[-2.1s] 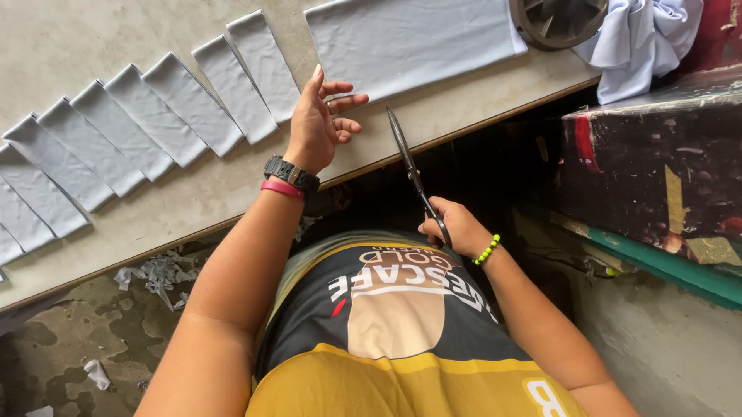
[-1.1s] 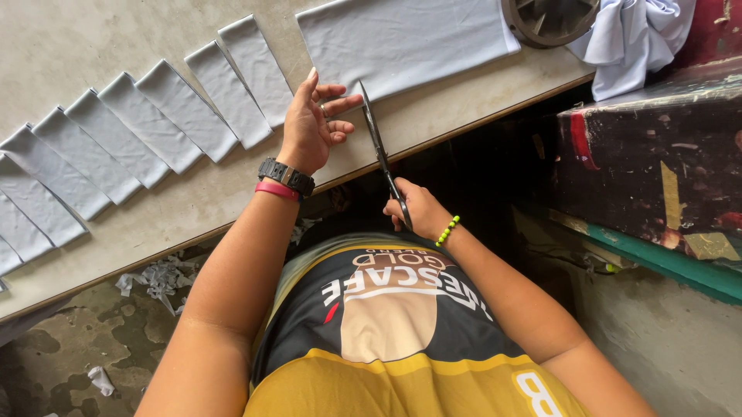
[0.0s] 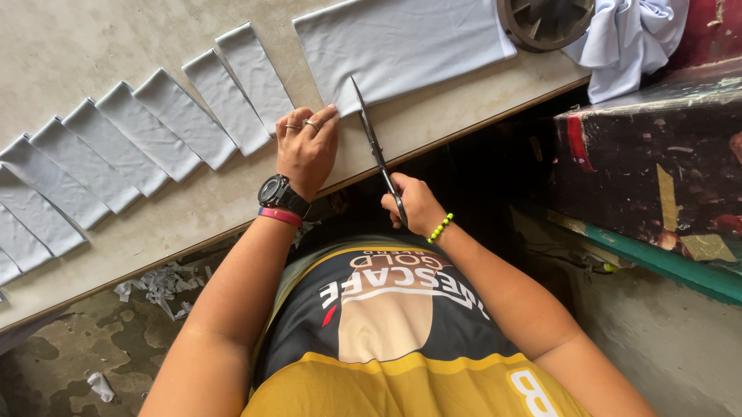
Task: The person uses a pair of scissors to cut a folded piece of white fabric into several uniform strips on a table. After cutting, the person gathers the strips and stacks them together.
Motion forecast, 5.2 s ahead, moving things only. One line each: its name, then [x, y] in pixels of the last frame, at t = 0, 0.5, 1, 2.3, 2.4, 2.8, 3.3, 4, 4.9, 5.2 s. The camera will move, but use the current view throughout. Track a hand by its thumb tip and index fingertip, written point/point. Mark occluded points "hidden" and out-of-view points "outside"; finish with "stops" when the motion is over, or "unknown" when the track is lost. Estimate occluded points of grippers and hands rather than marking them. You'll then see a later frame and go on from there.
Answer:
black metal scissors: [378, 153] [371, 135] [366, 119] [358, 91] [357, 92] [352, 78] [379, 82] [443, 174] [436, 172] [436, 170]
large folded white fabric: [403, 46] [403, 45] [402, 44] [403, 32] [402, 33] [404, 29] [425, 27] stops
white fabric strip: hidden hidden hidden hidden hidden hidden [312, 63] [290, 65] stops
left hand: [333, 122]/[337, 119] [332, 122]/[337, 119] [333, 123]/[339, 120] [333, 124]/[337, 120] [333, 124]/[339, 120] [334, 124]/[338, 120] [337, 99]/[318, 56] [384, 145]/[370, 94] [351, 87]/[348, 78] [331, 66]/[364, 81]
right hand: [379, 202]/[390, 207] [374, 189]/[384, 191] [368, 174]/[377, 179] [362, 142]/[366, 147] [361, 141]/[367, 147] [356, 130]/[360, 135] [384, 146]/[390, 152] [455, 220]/[467, 221] [445, 223]/[450, 224] [446, 224]/[452, 225]

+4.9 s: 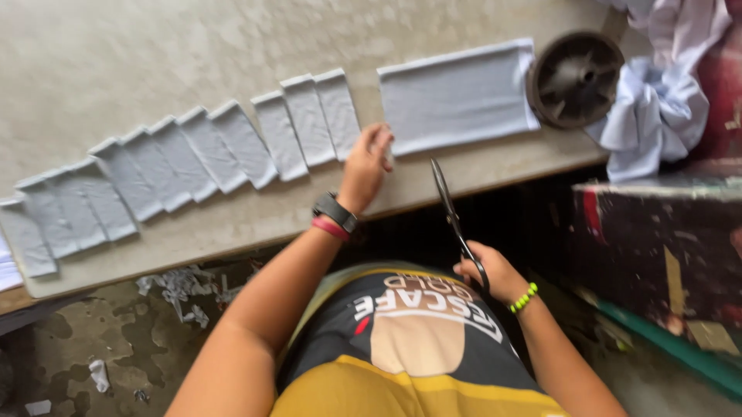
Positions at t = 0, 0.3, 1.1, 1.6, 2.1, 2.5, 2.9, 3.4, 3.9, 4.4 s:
black metal scissors: [454, 220] [454, 219] [438, 201] [431, 195] [430, 190] [430, 193] [431, 194] [430, 179] [428, 172] [424, 152]
left hand: [388, 135]/[387, 127] [374, 117]/[400, 132] [383, 115]/[407, 131] [395, 121]/[402, 133] [399, 152]/[401, 151] stops
right hand: [456, 270]/[462, 272] [457, 270]/[463, 272] [434, 253]/[439, 254] [425, 244]/[432, 247] [423, 239]/[430, 240] [424, 240]/[434, 245] [429, 243]/[437, 249] [425, 227]/[432, 233] [424, 221]/[432, 227] [420, 200]/[427, 206]

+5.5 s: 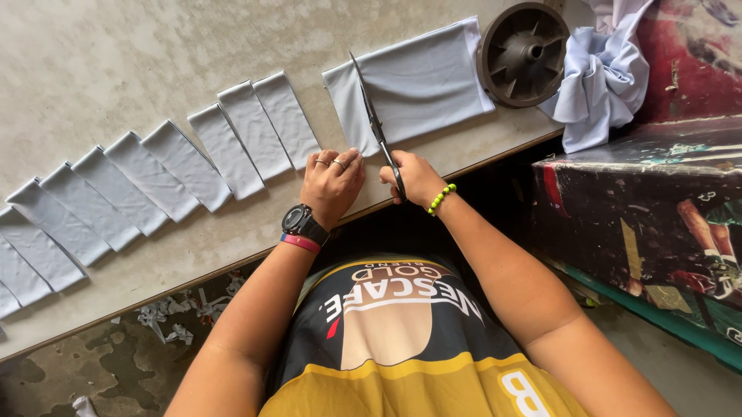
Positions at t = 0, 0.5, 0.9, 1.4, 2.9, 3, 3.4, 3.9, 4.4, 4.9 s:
black metal scissors: [376, 125] [378, 127] [474, 58] outside [546, 35] [544, 50] [449, 202] [435, 209] [426, 198] [409, 188]
large folded white fabric: [408, 86] [425, 81] [425, 81] [431, 77] [407, 92] stops
round dark metal weight: [524, 54] [524, 54] [524, 54] [522, 57] [506, 62] stops
white fabric strip: [255, 130] [255, 130] [255, 130] [255, 130] [226, 132] stops
white fabric strip: [286, 119] [286, 119] [286, 119] [286, 119] [252, 120] stops
white fabric strip: hidden [350, 111] [304, 104] [305, 107] [287, 106] [287, 107] stops
left hand: [359, 161]/[361, 158] [359, 143]/[361, 130] [336, 127]/[305, 83] [413, 128]/[387, 82] [324, 114]/[289, 78] [333, 119]/[296, 79] [363, 162]/[351, 134] [347, 119]/[376, 131] stops
right hand: [380, 176]/[386, 182] [382, 172]/[391, 178] [470, 109]/[481, 103] [520, 64]/[553, 61] [514, 76]/[534, 93] [502, 103]/[525, 114] [462, 250]/[472, 249] [442, 258]/[449, 258] [429, 249]/[433, 248] [412, 240]/[417, 241]

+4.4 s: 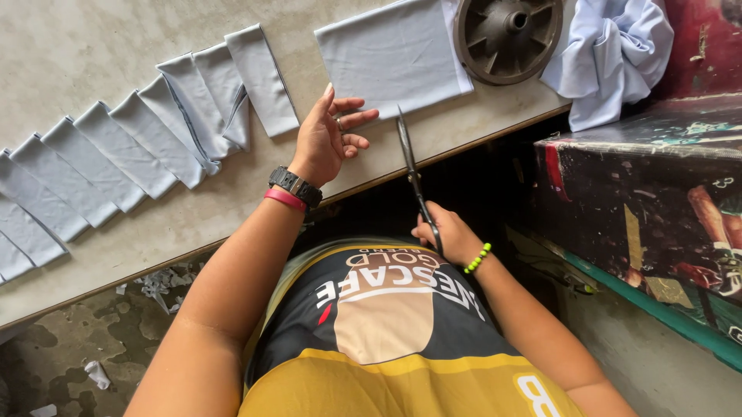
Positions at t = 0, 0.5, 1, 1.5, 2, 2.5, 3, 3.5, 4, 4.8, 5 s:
black metal scissors: [414, 177] [395, 166] [393, 165] [393, 165] [394, 166] [398, 166] [395, 165] [395, 162] [388, 149] [378, 116] [378, 116]
left hand: [327, 88]/[360, 102] [328, 89]/[358, 102] [354, 125]/[355, 124] [349, 133]/[355, 129] stops
right hand: [415, 232]/[419, 230] [396, 222]/[403, 222] [395, 219]/[402, 220] [395, 215]/[404, 219] [394, 216]/[404, 220] [403, 221]/[410, 222] [396, 217]/[406, 223] [398, 215]/[409, 221] [391, 203]/[400, 211] [381, 171]/[392, 179] [384, 170]/[394, 178]

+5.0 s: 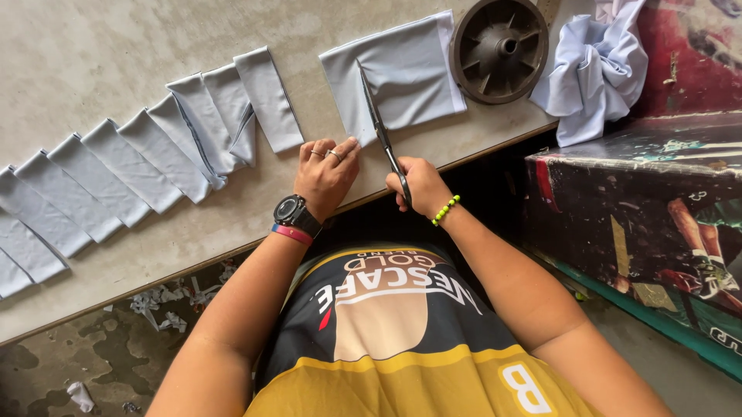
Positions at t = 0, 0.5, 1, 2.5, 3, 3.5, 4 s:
black metal scissors: [380, 132] [376, 112] [375, 110] [441, 195] [440, 188] [420, 176] [420, 172]
large folded white fabric: [393, 78] [394, 77] [397, 75] [413, 72] stops
left hand: [354, 153]/[358, 150] [352, 153]/[360, 150] [353, 155]/[359, 150] [364, 94]/[391, 112] [367, 95]/[392, 112] [365, 95]/[391, 112] [384, 136]/[389, 131]
right hand: [386, 183]/[396, 191] [379, 163]/[384, 171] [377, 160]/[387, 168] [446, 245]/[448, 244] [439, 240]/[444, 239] [420, 226]/[426, 227] [420, 222]/[426, 224]

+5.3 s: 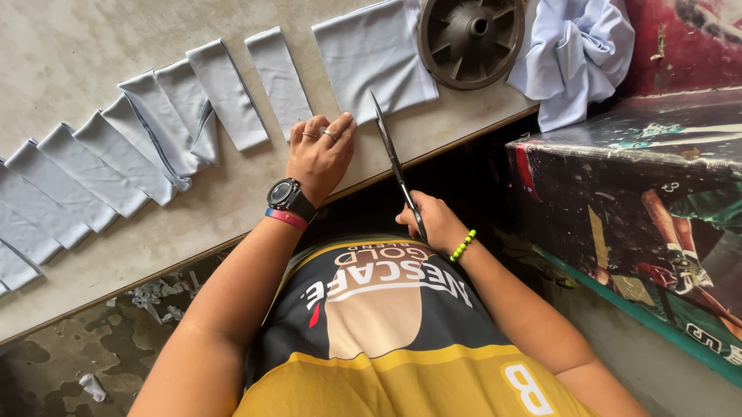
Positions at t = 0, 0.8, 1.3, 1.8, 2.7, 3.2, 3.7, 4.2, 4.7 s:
black metal scissors: [395, 163] [393, 162] [400, 172] [388, 145] [383, 125] [379, 114] [373, 98] [369, 85] [375, 84]
large folded white fabric: [374, 60] [374, 61] [375, 63] [374, 61] [374, 59] [373, 57] [373, 57] [374, 57] [397, 53]
left hand: [347, 133]/[354, 126] [346, 134]/[353, 125] [348, 137]/[353, 127] [348, 138]/[354, 129] [349, 139]/[353, 128] [349, 139]/[353, 129] [349, 139]/[354, 129] [349, 139]/[353, 129] [366, 110]/[342, 68]
right hand: [400, 218]/[408, 222] [396, 212]/[405, 220] [406, 223]/[414, 230] [392, 198]/[403, 206] [386, 180]/[398, 192] [381, 169]/[393, 179] [378, 155]/[389, 165] [372, 139]/[381, 150] [383, 141]/[388, 149]

